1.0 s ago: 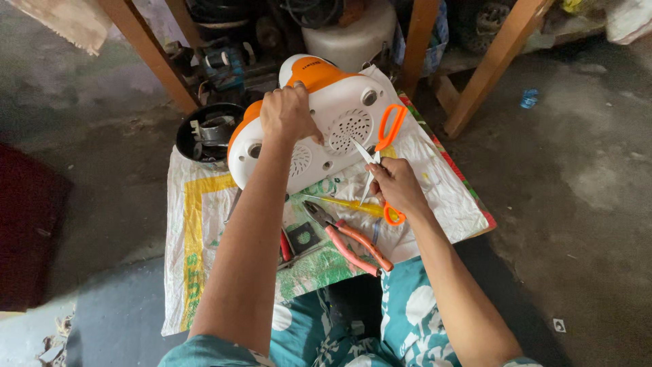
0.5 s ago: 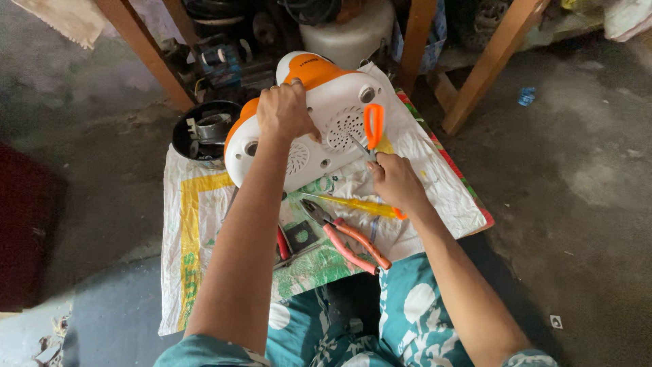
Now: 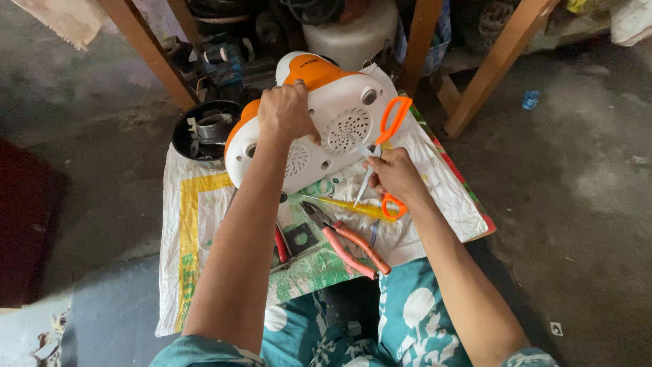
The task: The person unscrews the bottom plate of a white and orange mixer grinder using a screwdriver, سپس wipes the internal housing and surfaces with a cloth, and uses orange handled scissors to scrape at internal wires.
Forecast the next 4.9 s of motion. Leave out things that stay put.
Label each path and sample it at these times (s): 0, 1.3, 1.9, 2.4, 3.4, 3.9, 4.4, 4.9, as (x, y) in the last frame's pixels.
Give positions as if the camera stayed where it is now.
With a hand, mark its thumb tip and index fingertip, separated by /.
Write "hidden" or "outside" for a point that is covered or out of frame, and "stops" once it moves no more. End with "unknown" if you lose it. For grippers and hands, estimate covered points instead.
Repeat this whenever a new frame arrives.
orange-handled scissors: (374, 160) (375, 161) (375, 164) (377, 161) (373, 169) (374, 177) (411, 171) (400, 173)
right hand: (369, 157)/(364, 168) (371, 164)/(374, 177) (372, 166)/(368, 174) (375, 162)/(373, 173) (376, 166)/(364, 170) (376, 181)/(366, 185) (408, 167)/(409, 180) (396, 180)/(403, 182)

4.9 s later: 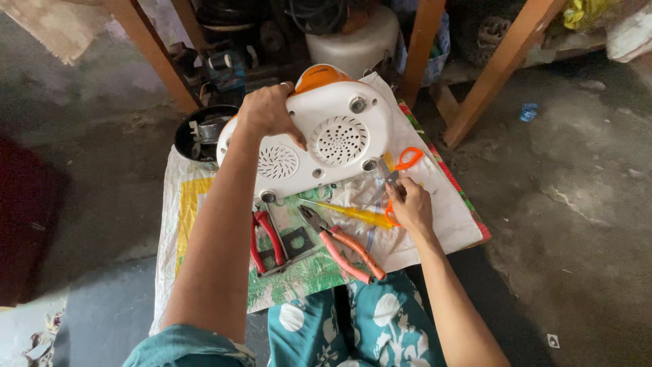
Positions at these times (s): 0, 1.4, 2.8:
orange-handled scissors: (391, 180) (363, 175) (362, 178)
right hand: (387, 186)/(394, 189) (364, 190)/(370, 188) (362, 187)/(367, 189)

